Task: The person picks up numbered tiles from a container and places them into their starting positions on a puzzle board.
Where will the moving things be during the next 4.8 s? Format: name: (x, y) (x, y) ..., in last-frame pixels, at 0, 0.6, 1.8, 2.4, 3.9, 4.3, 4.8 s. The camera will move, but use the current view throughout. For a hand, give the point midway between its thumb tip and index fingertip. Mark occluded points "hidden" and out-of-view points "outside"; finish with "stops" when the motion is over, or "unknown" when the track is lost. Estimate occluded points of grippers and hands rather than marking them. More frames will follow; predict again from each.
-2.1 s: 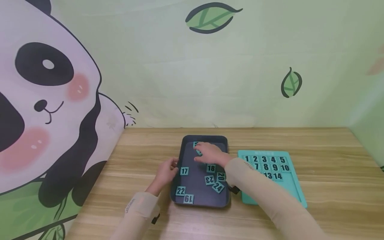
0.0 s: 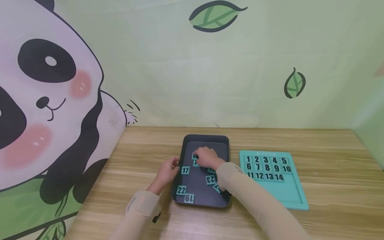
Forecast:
teal number 15 tile: (196, 157) (193, 162) (209, 158) (253, 164) (290, 178) stops
teal number 21 tile: (197, 163) (196, 170) stops
right hand: (193, 153) (190, 158) (206, 154) (247, 159) (280, 172) (273, 166) (239, 158)

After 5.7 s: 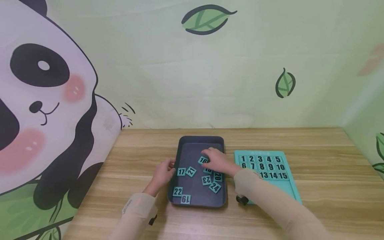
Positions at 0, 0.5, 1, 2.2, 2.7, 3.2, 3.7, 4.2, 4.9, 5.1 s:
teal number 16 tile: (203, 160) (203, 160) (202, 160) (244, 176) (247, 183) (247, 182) hidden hidden hidden (247, 182)
right hand: (199, 156) (200, 156) (199, 158) (236, 172) (240, 179) (239, 178) (228, 171) (215, 167) (189, 167) (184, 166)

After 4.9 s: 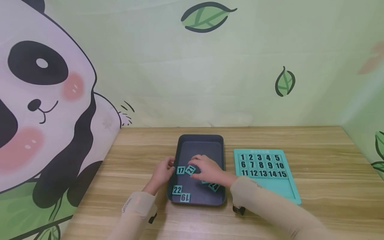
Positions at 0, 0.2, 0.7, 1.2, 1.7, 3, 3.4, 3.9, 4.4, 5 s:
teal number 17 tile: (181, 170) (181, 170) (181, 170) (182, 173) (186, 180) (225, 172) (243, 173) (254, 177) (255, 181) (256, 181)
right hand: (188, 166) (183, 165) (178, 165) (181, 173) (185, 179) (221, 168) (236, 169) (247, 173) (249, 177) (246, 174)

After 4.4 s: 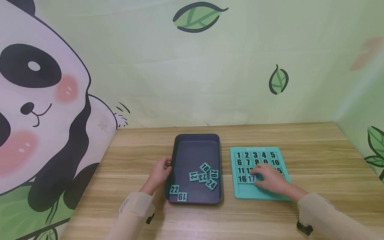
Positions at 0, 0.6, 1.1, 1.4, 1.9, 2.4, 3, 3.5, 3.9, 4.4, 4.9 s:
teal number 18 tile: (205, 167) (205, 167) (205, 167) (205, 167) (205, 167) (202, 167) (204, 165) (222, 164) (249, 167) (263, 176) (262, 179)
right hand: (245, 175) (242, 172) (224, 165) (210, 165) (202, 164) (198, 163) (201, 161) (218, 161) (241, 164) (255, 172) (254, 175)

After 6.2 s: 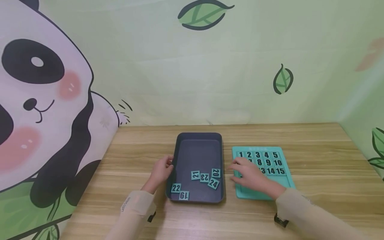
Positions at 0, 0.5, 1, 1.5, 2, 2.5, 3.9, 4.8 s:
teal number 19 tile: (184, 195) (184, 195) (184, 195) (184, 196) (185, 196) (192, 194) (195, 195) (220, 178)
right hand: (224, 169) (199, 176) (187, 184) (183, 189) (184, 190) (190, 188) (193, 188) (216, 175)

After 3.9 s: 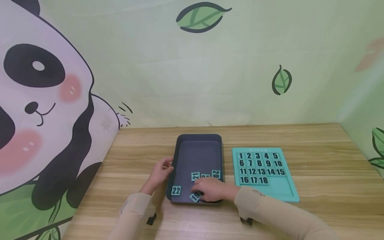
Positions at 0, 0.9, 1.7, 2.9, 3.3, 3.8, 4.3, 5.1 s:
teal number 19 tile: (195, 197) (220, 180) (264, 171) (274, 180) stops
right hand: (193, 190) (216, 176) (256, 168) (264, 175) (256, 169) (233, 163) (215, 166) (210, 170)

